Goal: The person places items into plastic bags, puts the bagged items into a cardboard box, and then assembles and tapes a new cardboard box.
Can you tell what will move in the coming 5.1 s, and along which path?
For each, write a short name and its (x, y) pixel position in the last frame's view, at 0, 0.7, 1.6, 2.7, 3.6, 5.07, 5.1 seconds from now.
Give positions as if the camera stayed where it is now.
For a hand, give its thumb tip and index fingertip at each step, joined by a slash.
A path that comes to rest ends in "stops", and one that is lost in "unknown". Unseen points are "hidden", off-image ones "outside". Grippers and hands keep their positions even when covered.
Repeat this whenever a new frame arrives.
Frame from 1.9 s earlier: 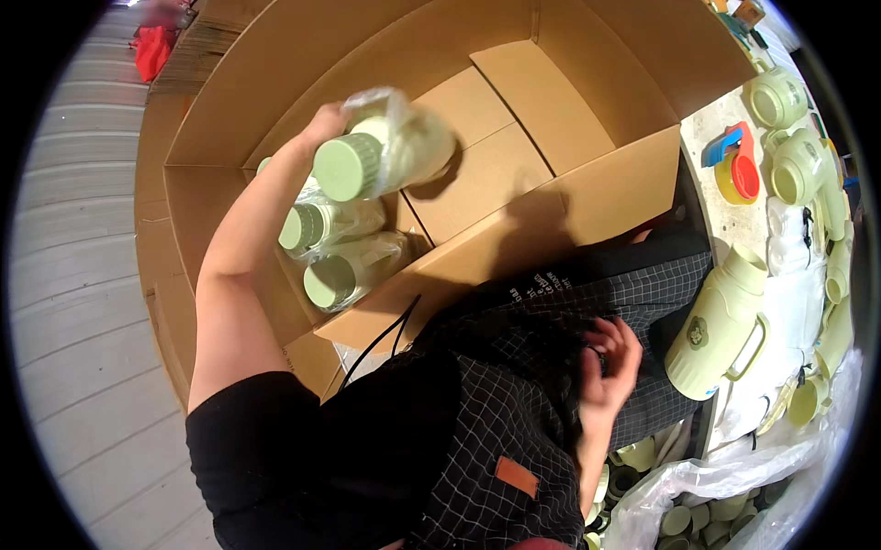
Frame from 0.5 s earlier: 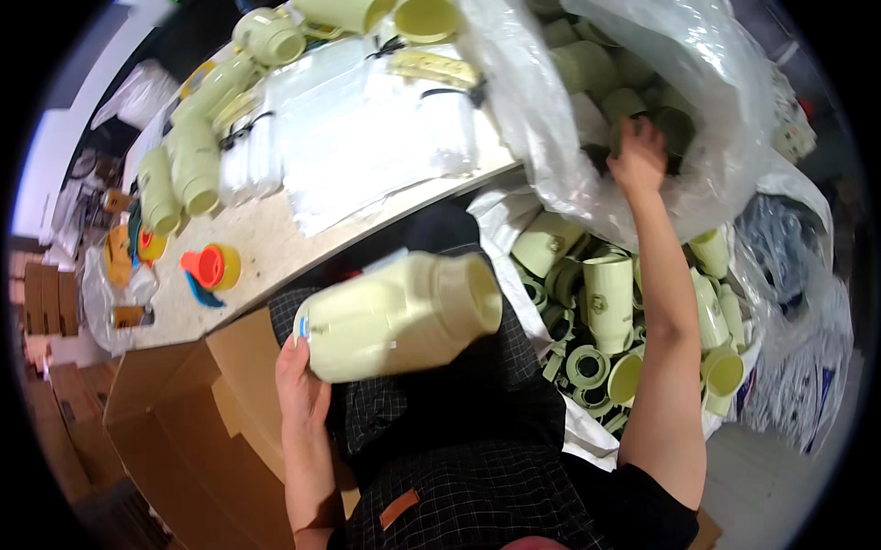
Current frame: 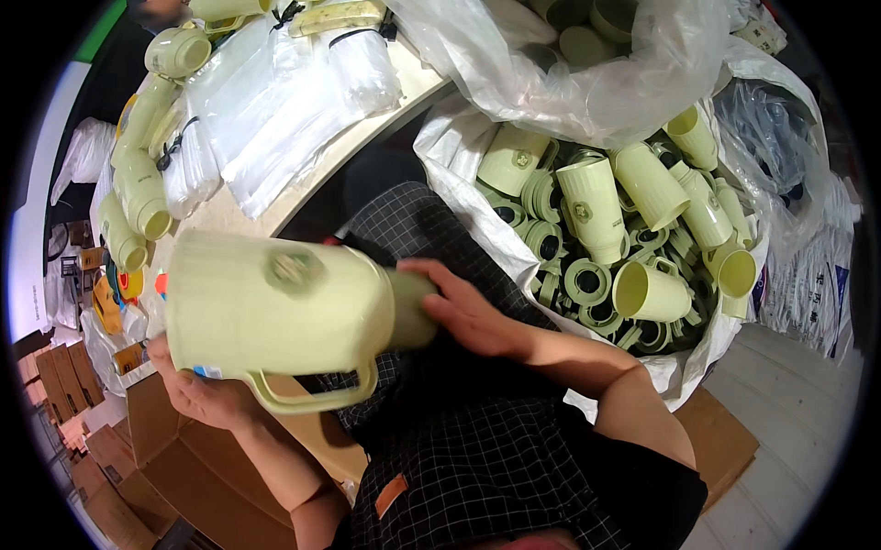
pale green thermos body: (279, 313) (354, 291) (372, 317) (380, 301) (365, 311) hidden hidden
green thermos cap: (410, 308) (318, 361) hidden hidden hidden hidden hidden
green thermos base ring: hidden hidden (403, 237) (418, 260) (384, 252) hidden hidden
clear plastic bag: hidden hidden hidden (298, 136) (353, 264) hidden hidden
pale green thermos body: (592, 209) (592, 209) (592, 209) (592, 209) (592, 209) (568, 241) (559, 258)
left hand: (195, 359)/(191, 328) (309, 345)/(292, 310) (394, 371)/(369, 332) (297, 113)/(314, 120) (363, 375)/(315, 345) (316, 318)/(301, 288) (357, 296)/(342, 255)
right hand: (432, 278)/(424, 245) (521, 234)/(527, 231) (392, 287)/(377, 245) (361, 154)/(361, 124) (430, 327)/(416, 293) (568, 182)/(587, 188) (564, 187)/(582, 192)

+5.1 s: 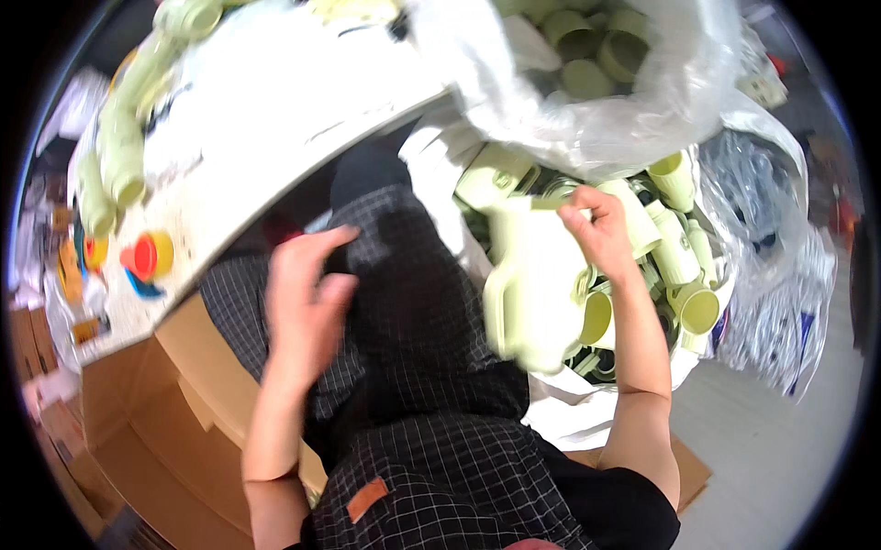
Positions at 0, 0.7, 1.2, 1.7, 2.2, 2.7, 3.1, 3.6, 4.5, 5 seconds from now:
pale green thermos body: (537, 282) (315, 249) (259, 283) (380, 290) (362, 306) (323, 339) (325, 338) (330, 352) (337, 296) (323, 288)
green thermos cap: hidden (526, 100) (391, 258) (354, 318) (318, 383) (314, 381) (312, 380) (309, 379) hidden hidden
green thermos base ring: hidden hidden hidden (530, 220) (371, 215) (343, 280) (345, 282) (364, 317) (398, 250) (385, 242)
left hand: (336, 291)/(327, 246) (222, 301)/(239, 279) (174, 334)/(190, 302) (354, 348)/(301, 261) (308, 343)/(307, 305) (311, 358)/(307, 321) (325, 362)/(311, 329) (369, 379)/(336, 346) (289, 178)/(285, 175) (256, 49)/(253, 50)
right hand: (556, 215)/(571, 222) (543, 85)/(541, 64) (394, 276)/(394, 221) (516, 234)/(543, 221) (428, 270)/(408, 215) (407, 337)/(381, 270) (406, 327)/(383, 266) (318, 201)/(337, 251) (375, 229)/(359, 217) (361, 225)/(348, 212)

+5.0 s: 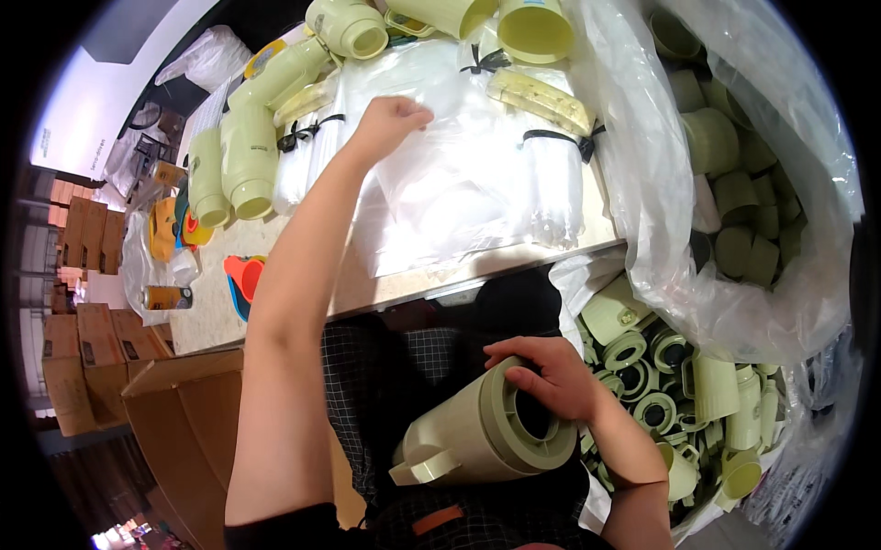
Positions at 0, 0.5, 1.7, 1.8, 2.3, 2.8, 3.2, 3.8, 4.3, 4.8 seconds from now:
pale green thermos body: (458, 433) (463, 427) (429, 421) (402, 420) (305, 449) hidden hidden hidden hidden hidden
green thermos base ring: (529, 417) (508, 393) (461, 362) (406, 349) hidden hidden hidden hidden hidden hidden
clear plastic bag: (434, 165) (470, 236) (453, 376) (428, 366) (301, 434) hidden hidden hidden hidden hidden
pale green thermos body: hidden (347, 231) (347, 231) (347, 231) (347, 231) (381, 288) (487, 451) (426, 327) (363, 404) (462, 400)
green thermos cap: hidden hidden hidden hidden hidden hidden hidden (593, 317) (497, 479) (455, 488)
left hand: (426, 113)/(422, 110) (485, 321)/(491, 304) (405, 463)/(382, 435) (391, 468)/(363, 443) (289, 450)/(303, 445) (257, 437)/(245, 429) (421, 473)/(434, 449) (322, 357)/(342, 339) (265, 372)/(286, 352) (439, 460)/(390, 384)
right hand: (505, 374)/(494, 349) (556, 301)/(563, 304) (468, 463)/(470, 429) (443, 474)/(436, 429) (418, 473)/(390, 448) (388, 271)/(375, 251) (564, 300)/(560, 267) (637, 296)/(593, 268) (490, 512)/(507, 461) (607, 394)/(606, 372)

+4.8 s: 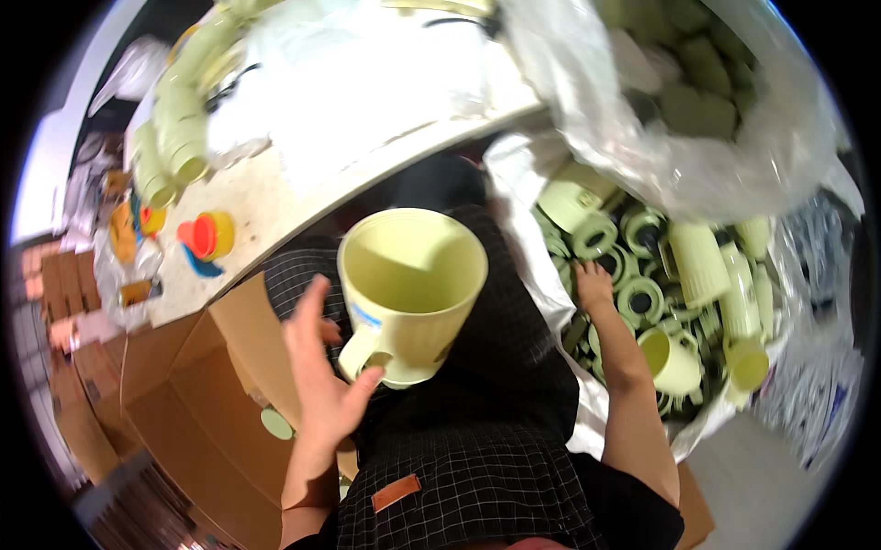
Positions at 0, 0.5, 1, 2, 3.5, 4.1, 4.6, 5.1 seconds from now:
pale green thermos body: (407, 296) (442, 318) (397, 359) (415, 332) (358, 312) (272, 381) (281, 346) hidden
green thermos cap: (398, 406) (361, 425) hidden hidden (394, 413) (302, 481) (255, 379) (228, 369)
green thermos base ring: hidden (517, 217) (436, 316) (481, 281) (301, 247) (201, 329) hidden hidden
clear plastic bag: hidden hidden hidden (312, 53) (254, 272) (237, 381) (277, 345) hidden
left hand: (385, 360)/(321, 288) (369, 369)/(370, 324) (370, 372)/(369, 334) (397, 18)/(307, 8) (314, 308)/(269, 279) (266, 444)/(244, 436) (260, 368)/(271, 365) (249, 392)/(238, 398)
right hand: (586, 284)/(580, 261) (528, 293)/(524, 222) (458, 390)/(434, 321) (430, 200)/(424, 167) (377, 262)/(392, 270) (376, 449)/(327, 403) (378, 329)/(362, 313) (184, 183)/(184, 122)

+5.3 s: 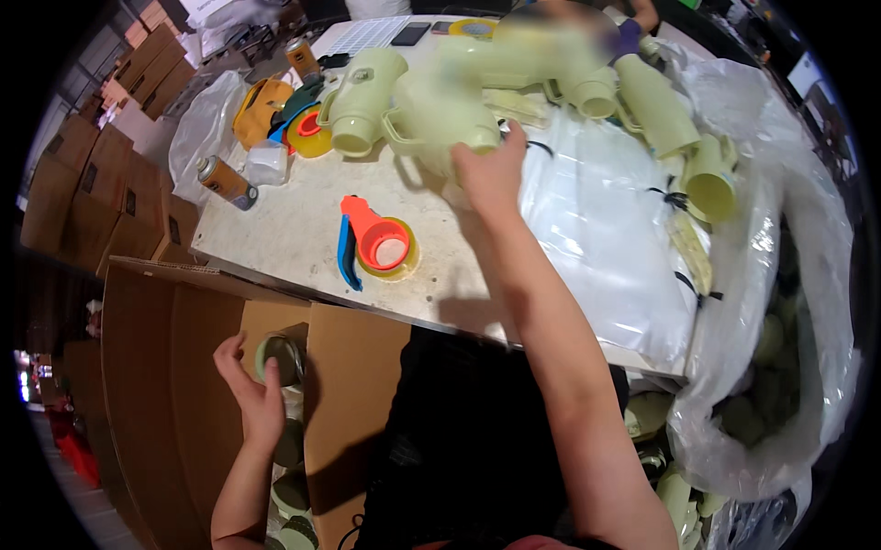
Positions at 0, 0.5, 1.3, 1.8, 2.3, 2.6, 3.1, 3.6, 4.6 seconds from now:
pale green thermos body: (443, 117) (514, 443) (541, 451) (576, 500) (559, 476) (550, 499) (546, 489) (545, 505) (554, 491)
green thermos cap: hidden hidden (635, 456) (532, 549) (504, 533) (489, 523) (459, 512) hidden hidden
green thermos base ring: hidden hidden hidden hidden (605, 461) (594, 466) (611, 458) (609, 495) (613, 482)
left hand: (269, 362)/(245, 337) (453, 434)/(459, 420) (440, 426)/(457, 408) (563, 499)/(590, 453) (516, 498)/(513, 460) (506, 499)/(522, 471) (516, 528)/(529, 496) (500, 519)/(518, 494) (659, 328)/(653, 339)
right hand: (456, 154)/(510, 122) (733, 384)/(752, 371) (640, 467)/(668, 421) (606, 469)/(617, 466) (633, 470)/(628, 459) (599, 515)/(628, 475) (600, 498)/(612, 464) (729, 446)/(690, 410) (661, 356)/(709, 335)

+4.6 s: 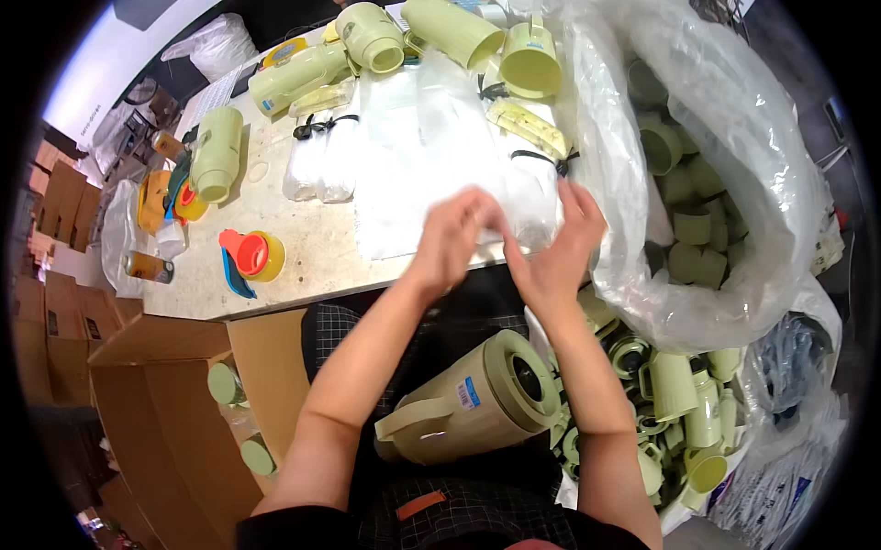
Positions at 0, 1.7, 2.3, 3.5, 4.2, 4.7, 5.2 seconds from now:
pale green thermos body: (454, 407) (289, 523) hidden hidden hidden hidden hidden
clear plastic bag: (454, 144) (287, 522) hidden hidden hidden hidden hidden
pale green thermos body: (672, 385) (672, 385) (672, 385) (459, 403) (368, 374) (406, 389) (412, 399)
green thermos cap: hidden hidden hidden (668, 144) (491, 422) (421, 477) (390, 470)
left hand: (485, 207)/(489, 221) (310, 532)/(317, 523) (365, 420)/(321, 403) (396, 381)/(405, 382) (319, 364)/(338, 353) (450, 414)/(427, 337) (385, 391)/(389, 372)
right hand: (514, 234)/(548, 188) (381, 467)/(357, 440) (655, 402)/(675, 414) (695, 152)/(671, 150) (494, 440)/(513, 359) (567, 379)/(564, 365) (559, 414)/(570, 397)

